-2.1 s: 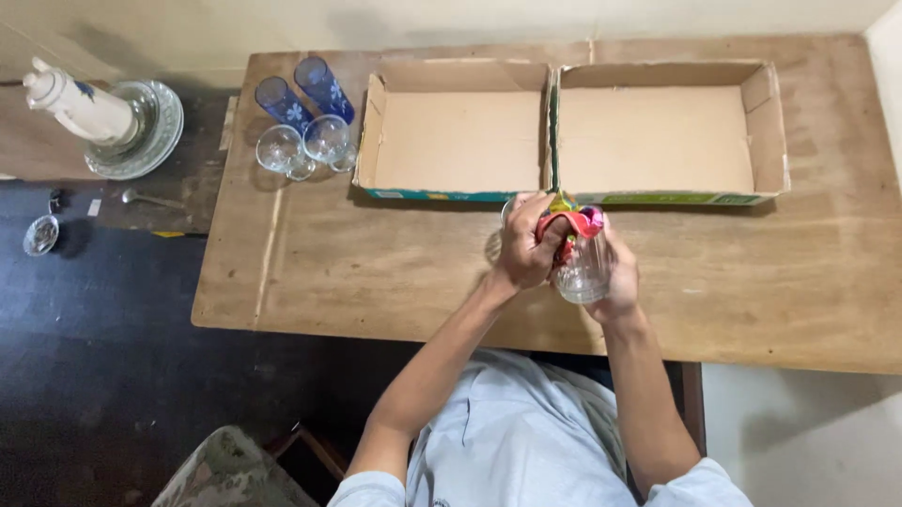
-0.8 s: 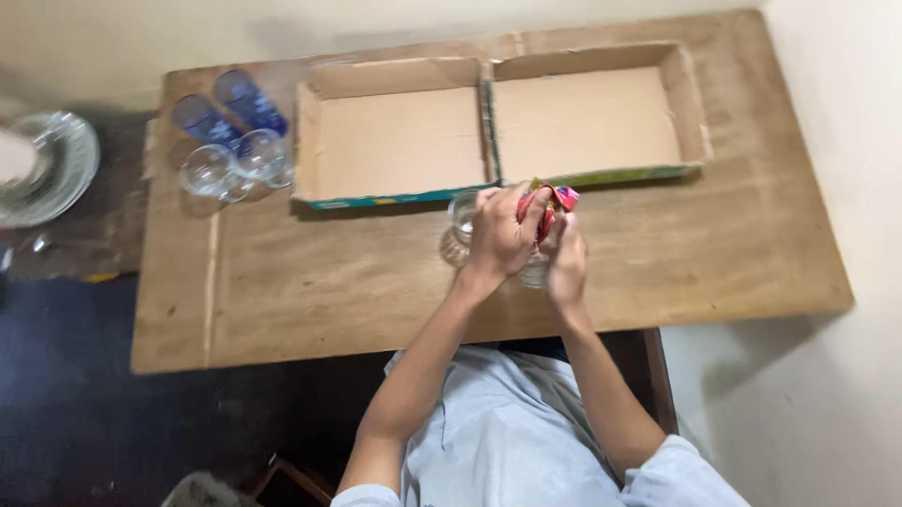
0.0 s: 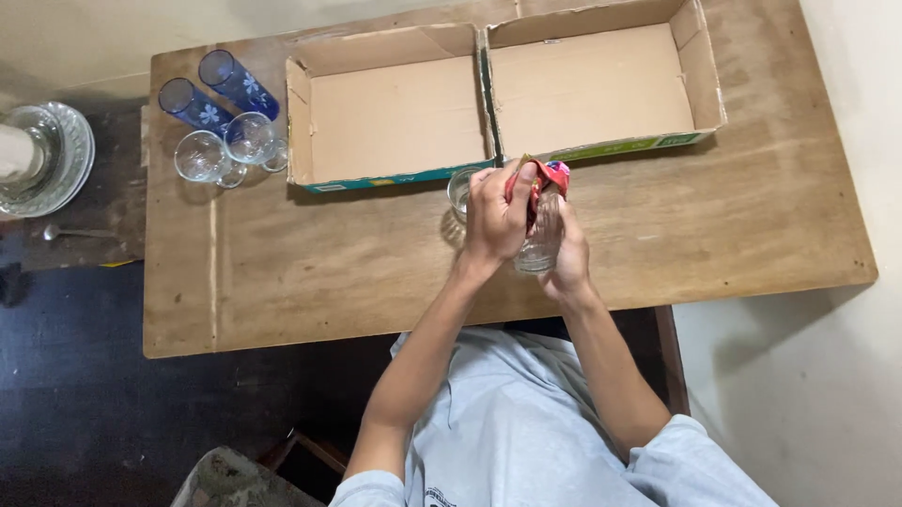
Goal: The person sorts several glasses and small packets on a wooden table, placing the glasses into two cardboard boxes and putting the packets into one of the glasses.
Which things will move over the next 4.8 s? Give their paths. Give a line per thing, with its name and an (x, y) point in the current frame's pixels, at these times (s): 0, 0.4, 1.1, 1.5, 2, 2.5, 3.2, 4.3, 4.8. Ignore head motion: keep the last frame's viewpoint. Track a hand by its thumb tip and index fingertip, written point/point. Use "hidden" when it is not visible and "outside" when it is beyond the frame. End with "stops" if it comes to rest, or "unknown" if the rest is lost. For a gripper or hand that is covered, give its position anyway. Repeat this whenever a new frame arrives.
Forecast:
clear ribbed drinking glass: (540, 231) (546, 235) (545, 232) (565, 226) (564, 229) (567, 232) (546, 225) (539, 233) (554, 235)
colorful patterned cloth: (541, 182) (558, 184) (545, 181) (572, 181) (567, 179) (583, 180) (551, 175) (529, 188) (569, 186)
left hand: (538, 168)/(540, 192) (562, 172)/(541, 186) (538, 169)/(538, 198) (573, 172)/(549, 178) (561, 166)/(556, 188) (584, 169)/(562, 171) (551, 165)/(546, 184) (516, 173)/(530, 192) (577, 182)/(549, 189)
right hand: (563, 197)/(544, 198) (569, 206)/(548, 193) (565, 193)/(545, 195) (569, 203)/(560, 194) (585, 189)/(572, 194) (582, 192)/(564, 187) (571, 193)/(549, 188) (563, 187)/(534, 183) (550, 207)/(553, 174)

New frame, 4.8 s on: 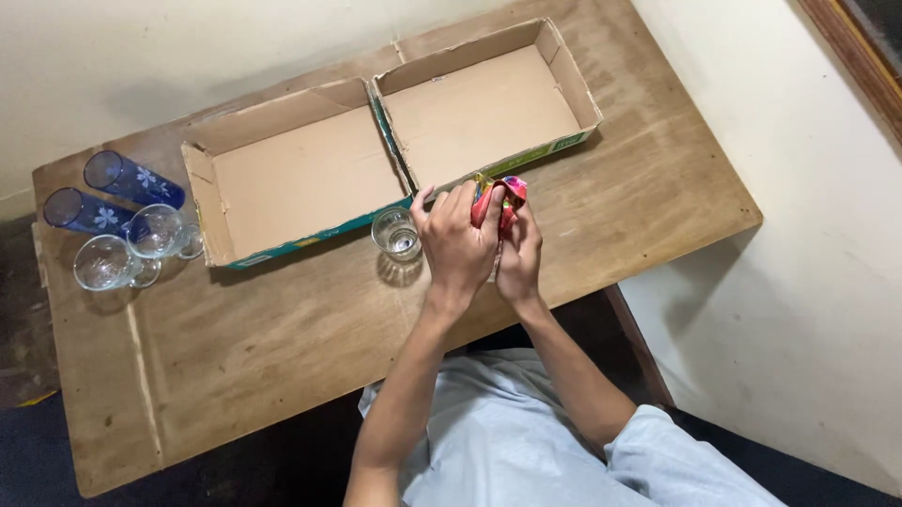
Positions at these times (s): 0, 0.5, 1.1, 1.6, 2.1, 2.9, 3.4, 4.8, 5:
clear ribbed drinking glass: (499, 245) (493, 247) (494, 233) (489, 189) (484, 232) (467, 218) (482, 212) (474, 202) (472, 227)
colorful patterned cloth: (500, 199) (477, 206) (479, 190) (491, 222) (447, 178) (437, 191) (465, 202) (460, 214) (429, 180)
left hand: (506, 194)/(484, 204) (462, 193)/(477, 218) (479, 194)/(482, 173) (500, 246)/(460, 204) (446, 178)/(439, 146) (459, 213)/(433, 182) (469, 230)/(470, 214) (474, 236)/(451, 206) (431, 207)/(438, 174)
right hand: (489, 220)/(485, 190) (503, 197)/(477, 206) (521, 195)/(486, 186) (511, 172)/(482, 167) (488, 218)/(479, 190) (482, 197)/(453, 179) (486, 198)/(473, 186) (486, 183)/(467, 173) (486, 209)/(460, 214)

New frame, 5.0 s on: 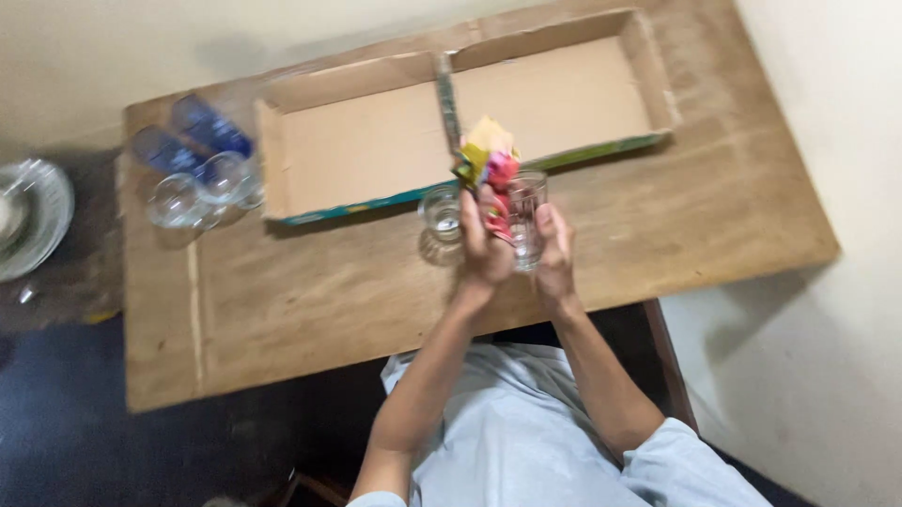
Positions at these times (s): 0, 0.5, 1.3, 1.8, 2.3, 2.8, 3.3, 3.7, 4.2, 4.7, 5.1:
clear ribbed drinking glass: (523, 218) (546, 192) (530, 218) (518, 194) (547, 215) (542, 198) (537, 219) (525, 212) (525, 225) (530, 194) (529, 210)
colorful patterned cloth: (488, 166) (525, 195) (501, 170) (500, 209) (527, 175) (522, 196) (513, 159) (520, 192) (503, 159) (521, 227) (499, 161)
left hand: (486, 193)/(497, 161) (536, 223)/(530, 219) (505, 183)/(493, 149) (514, 231)/(500, 201) (522, 196)/(522, 161) (535, 222)/(503, 181) (523, 201)/(509, 160) (518, 225)/(501, 195) (495, 170)/(502, 136) (528, 248)/(520, 220) (549, 186)/(506, 148)
right hand: (540, 202)/(512, 204) (556, 181)/(534, 185) (528, 203)/(514, 187) (536, 181)/(518, 169) (560, 209)/(542, 199) (560, 187)/(541, 174) (541, 203)/(525, 194) (520, 195)/(504, 180) (550, 201)/(520, 194) (547, 185)/(550, 148) (533, 209)/(524, 180)

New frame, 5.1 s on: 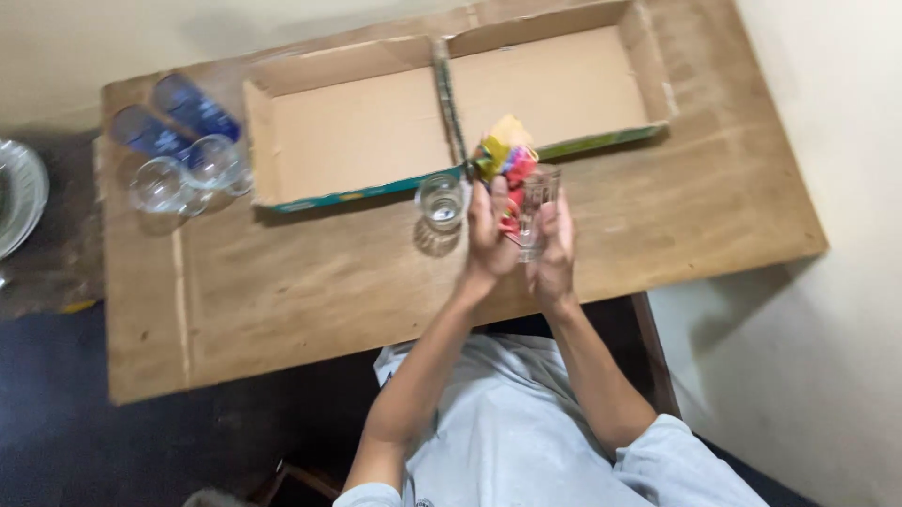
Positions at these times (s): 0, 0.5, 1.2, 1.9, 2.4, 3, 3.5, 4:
clear ribbed drinking glass: (534, 211) (547, 185) (542, 224) (529, 212) (551, 201) (535, 221) (550, 190) (545, 236)
colorful patterned cloth: (506, 161) (526, 197) (518, 156) (500, 172) (527, 179) (507, 148) (534, 207) (546, 196)
left hand: (555, 188)/(513, 147) (531, 220)/(535, 216) (519, 177)/(535, 163) (492, 174)/(509, 180) (525, 204)/(529, 180) (504, 170)/(522, 175) (536, 237)/(508, 188) (555, 199)/(533, 188)
right hand: (539, 211)/(530, 180) (561, 170)/(540, 162) (566, 213)/(542, 200) (542, 184)/(525, 168) (557, 195)/(570, 174) (568, 204)/(527, 192) (570, 173)/(550, 156) (561, 199)/(541, 206)

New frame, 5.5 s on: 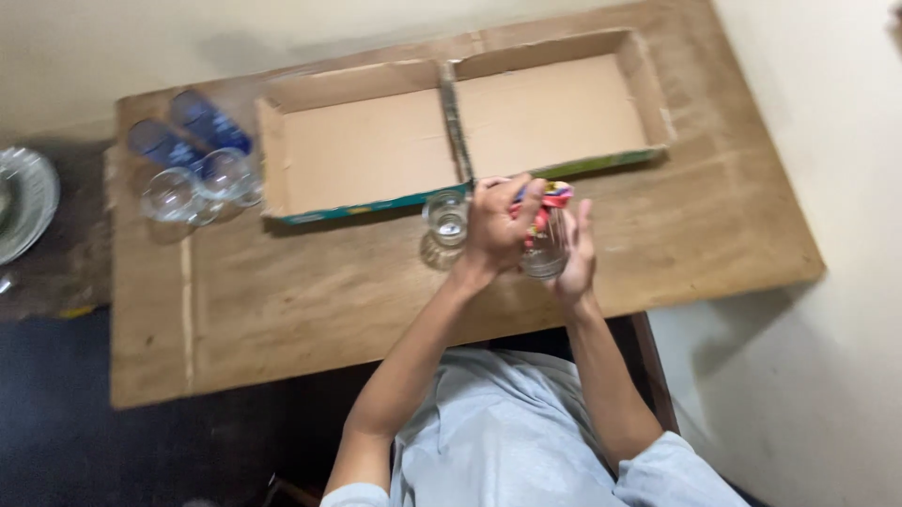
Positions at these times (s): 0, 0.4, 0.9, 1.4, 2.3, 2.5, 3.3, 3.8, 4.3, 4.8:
clear ribbed drinking glass: (544, 237) (535, 237) (552, 237) (532, 237) (542, 232) (538, 237) (535, 237) (541, 245) (525, 237) (531, 236)
colorful patterned cloth: (543, 201) (544, 203) (555, 200) (539, 196) (550, 194) (543, 197) (545, 196) (538, 204) (531, 195) (522, 192)
left hand: (544, 185)/(531, 209) (553, 183)/(533, 202) (560, 181)/(550, 204) (544, 178)/(525, 196) (559, 176)/(534, 191) (549, 177)/(533, 199) (553, 183)/(528, 198) (536, 187)/(523, 214) (540, 179)/(518, 194) (520, 178)/(510, 206)
right hand: (590, 207)/(542, 190) (571, 214)/(546, 193) (598, 210)/(552, 195) (554, 205)/(525, 199) (527, 216)/(524, 205) (557, 207)/(542, 208) (542, 214)/(521, 202) (572, 200)/(536, 216) (544, 208)/(515, 214) (564, 193)/(522, 208)

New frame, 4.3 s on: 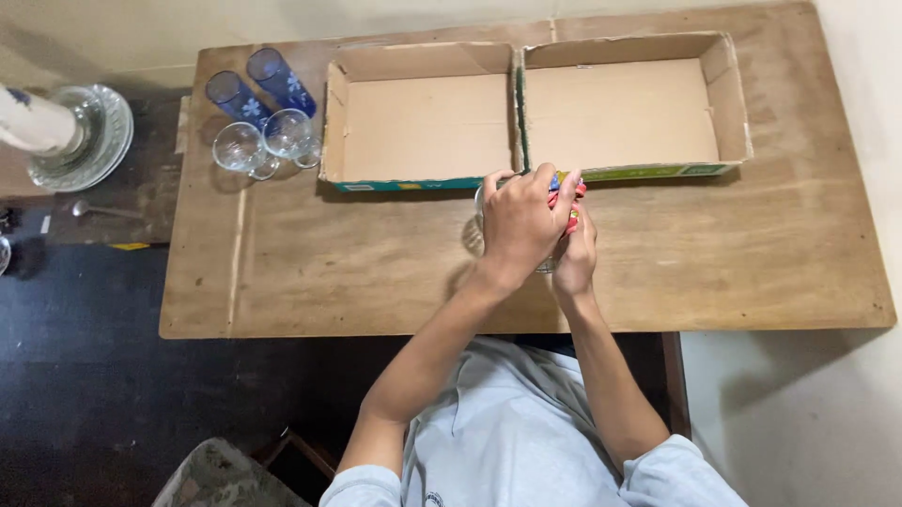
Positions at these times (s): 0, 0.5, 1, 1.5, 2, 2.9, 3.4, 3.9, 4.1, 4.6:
clear ribbed drinking glass: (554, 237) (560, 236) (549, 233) (572, 228) (580, 181) (557, 188) (542, 207) (586, 233) (592, 219) (563, 185)
colorful patterned cloth: (567, 194) (557, 190) (564, 193) (510, 151) (570, 216) (539, 219) (522, 186) (578, 205) (598, 198) (592, 191)
left hand: (578, 179)/(553, 192) (557, 175)/(543, 203) (577, 178)/(549, 190) (493, 135)/(511, 126) (574, 235)/(545, 184) (557, 231)/(545, 214) (568, 204)/(541, 184) (607, 223)/(551, 137) (594, 218)/(574, 184) (567, 204)/(542, 168)
right hand: (577, 209)/(546, 212) (599, 195)/(553, 206) (574, 203)/(546, 196) (623, 195)/(558, 184) (627, 169)/(612, 151) (601, 173)/(598, 145) (622, 199)/(586, 147) (633, 194)/(591, 180) (653, 196)/(613, 177) (581, 209)/(613, 170)

